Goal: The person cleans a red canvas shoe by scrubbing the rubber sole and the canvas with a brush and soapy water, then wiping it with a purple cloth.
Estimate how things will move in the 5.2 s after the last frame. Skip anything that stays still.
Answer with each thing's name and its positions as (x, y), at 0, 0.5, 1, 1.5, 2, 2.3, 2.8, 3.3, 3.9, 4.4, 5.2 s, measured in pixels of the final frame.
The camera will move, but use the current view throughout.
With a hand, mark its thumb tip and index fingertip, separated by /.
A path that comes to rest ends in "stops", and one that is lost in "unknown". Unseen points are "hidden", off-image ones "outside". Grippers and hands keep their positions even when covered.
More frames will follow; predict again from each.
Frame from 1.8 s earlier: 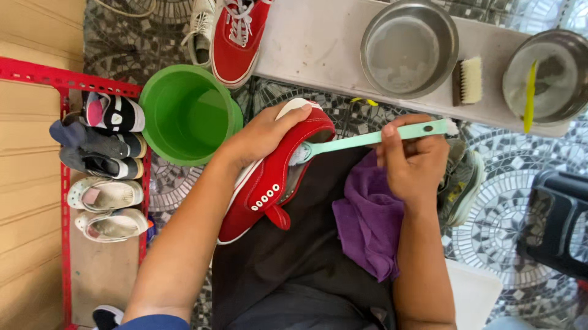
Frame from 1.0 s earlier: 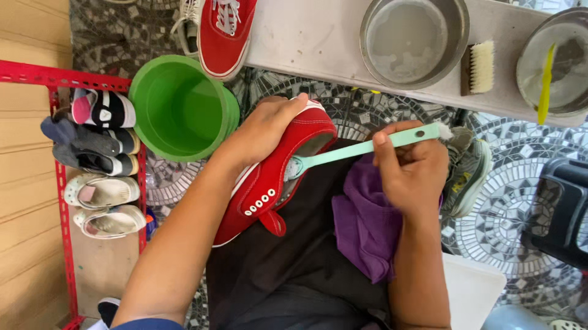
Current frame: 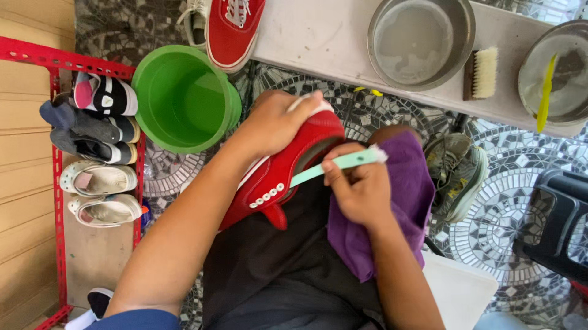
mint green long-handled brush: (312, 172) (319, 164) (365, 140) (362, 137) (305, 169) (303, 170) (368, 142) (353, 148) (305, 170) (315, 164) (321, 164)
left hand: (324, 98)/(308, 135) (317, 96)/(308, 129) (317, 95)/(310, 127) (317, 96)/(307, 127) (320, 96)/(310, 125) (319, 100)/(307, 129) (314, 95)/(306, 117) (311, 95)/(303, 125) (319, 97)/(306, 121) (316, 94)/(307, 118) (317, 93)/(307, 115)
right hand: (326, 163)/(325, 166) (336, 157)/(337, 178) (382, 126)/(381, 131) (381, 124)/(378, 133) (319, 156)/(318, 160) (320, 156)/(317, 162) (387, 126)/(385, 137) (369, 135)/(368, 140) (321, 157)/(322, 160) (332, 154)/(329, 175) (337, 157)/(330, 163)

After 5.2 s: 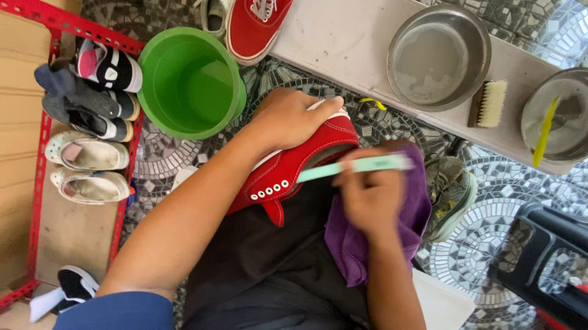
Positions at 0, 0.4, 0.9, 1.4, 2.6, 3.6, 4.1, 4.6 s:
mint green long-handled brush: (331, 170) (368, 155) (356, 159) (318, 170) (360, 155) (347, 161) (324, 168) (318, 170)
right hand: (347, 164)/(340, 169) (389, 144)/(384, 150) (376, 149)/(373, 157) (335, 160)/(330, 184) (378, 143)/(375, 147) (364, 156)/(358, 160) (341, 160)/(337, 167) (334, 160)/(331, 168)

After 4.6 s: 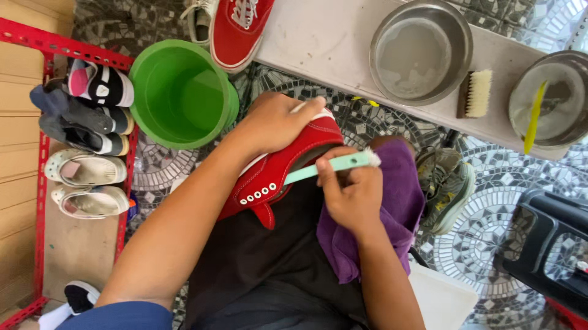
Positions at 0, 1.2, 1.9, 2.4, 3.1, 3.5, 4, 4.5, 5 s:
red canvas shoe without laces: (276, 165) (253, 180) (258, 171) (259, 167) (260, 166) (262, 175) (267, 174) (267, 173) (276, 169)
mint green long-handled brush: (305, 172) (529, 183) (568, 154) outside (587, 167) (578, 171) (376, 192) (352, 168) (357, 161)
left hand: (323, 99)/(312, 124) (287, 128)/(305, 135) (291, 107)/(310, 119) (292, 99)/(311, 112) (296, 98)/(308, 112) (304, 105)/(314, 131) (318, 113)/(317, 135) (314, 104)/(308, 135) (318, 95)/(310, 124)
right hand: (320, 162)/(318, 170) (556, 210)/(545, 199) (578, 175)/(574, 169) outside outside/(581, 187) (584, 195)/(584, 186) (409, 187)/(401, 184) (362, 162)/(351, 160) (372, 147)/(364, 154)

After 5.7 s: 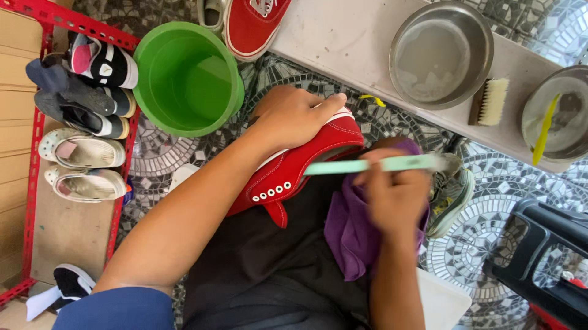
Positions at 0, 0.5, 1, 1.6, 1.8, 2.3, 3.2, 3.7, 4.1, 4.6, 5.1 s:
mint green long-handled brush: (364, 165) (380, 155) (371, 159) (330, 171) (374, 158) (363, 164) (343, 165) (327, 170) (329, 170) (334, 167) (360, 157)
right hand: (375, 155)/(366, 158) (402, 142)/(389, 149) (388, 149)/(378, 154) (342, 162)/(336, 165) (392, 148)/(382, 148) (375, 156)/(364, 158) (357, 158)/(351, 156) (339, 163)/(335, 162) (342, 164)/(336, 162) (347, 159)/(342, 158) (373, 148)/(365, 147)

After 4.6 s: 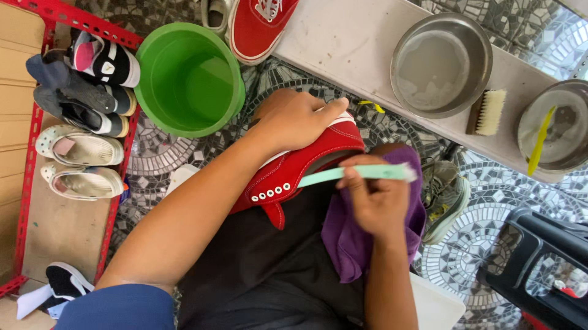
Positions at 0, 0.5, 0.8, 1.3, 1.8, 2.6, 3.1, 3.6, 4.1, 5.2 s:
mint green long-handled brush: (334, 173) (360, 164) (327, 174) (348, 168) (376, 159) (374, 158) (374, 162) (336, 170) (325, 177) (374, 164)
right hand: (347, 165)/(342, 165) (373, 155)/(365, 154) (341, 166)/(338, 165) (361, 159)/(354, 161) (396, 149)/(388, 153) (394, 151)/(386, 153) (391, 150)/(382, 154) (355, 165)/(348, 171) (337, 168)/(331, 174) (395, 152)/(386, 158)

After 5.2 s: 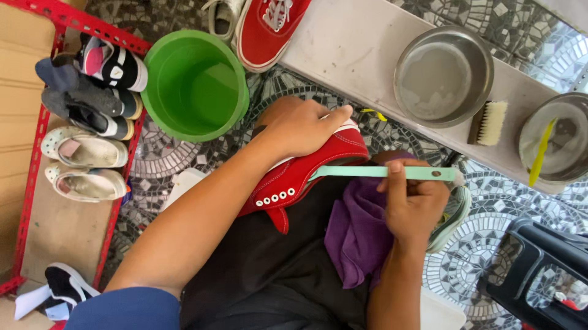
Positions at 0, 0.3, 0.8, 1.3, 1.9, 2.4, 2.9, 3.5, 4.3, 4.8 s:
red canvas shoe without laces: (299, 171) (299, 173) (298, 174) (298, 175) (296, 175) (297, 175) (296, 177) (286, 173) (299, 179) (298, 186)
mint green long-handled brush: (377, 171) (344, 179) (365, 173) (373, 172) (353, 178) (328, 186) (330, 183) (473, 223) (474, 229) (458, 232)
left hand: (351, 112)/(334, 130) (351, 110)/(334, 126) (348, 110)/(333, 128) (348, 112)/(331, 129) (349, 112)/(333, 128) (351, 117)/(333, 131) (348, 117)/(331, 134) (271, 117)/(320, 105) (263, 165)/(303, 101) (317, 121)/(342, 113)
right hand: (398, 161)/(389, 166) (361, 170)/(354, 177) (382, 162)/(374, 167) (389, 159)/(381, 163) (369, 169)/(360, 173) (342, 174)/(335, 184) (345, 173)/(341, 179) (513, 227)/(496, 222) (511, 236)/(496, 233) (494, 238)/(478, 235)

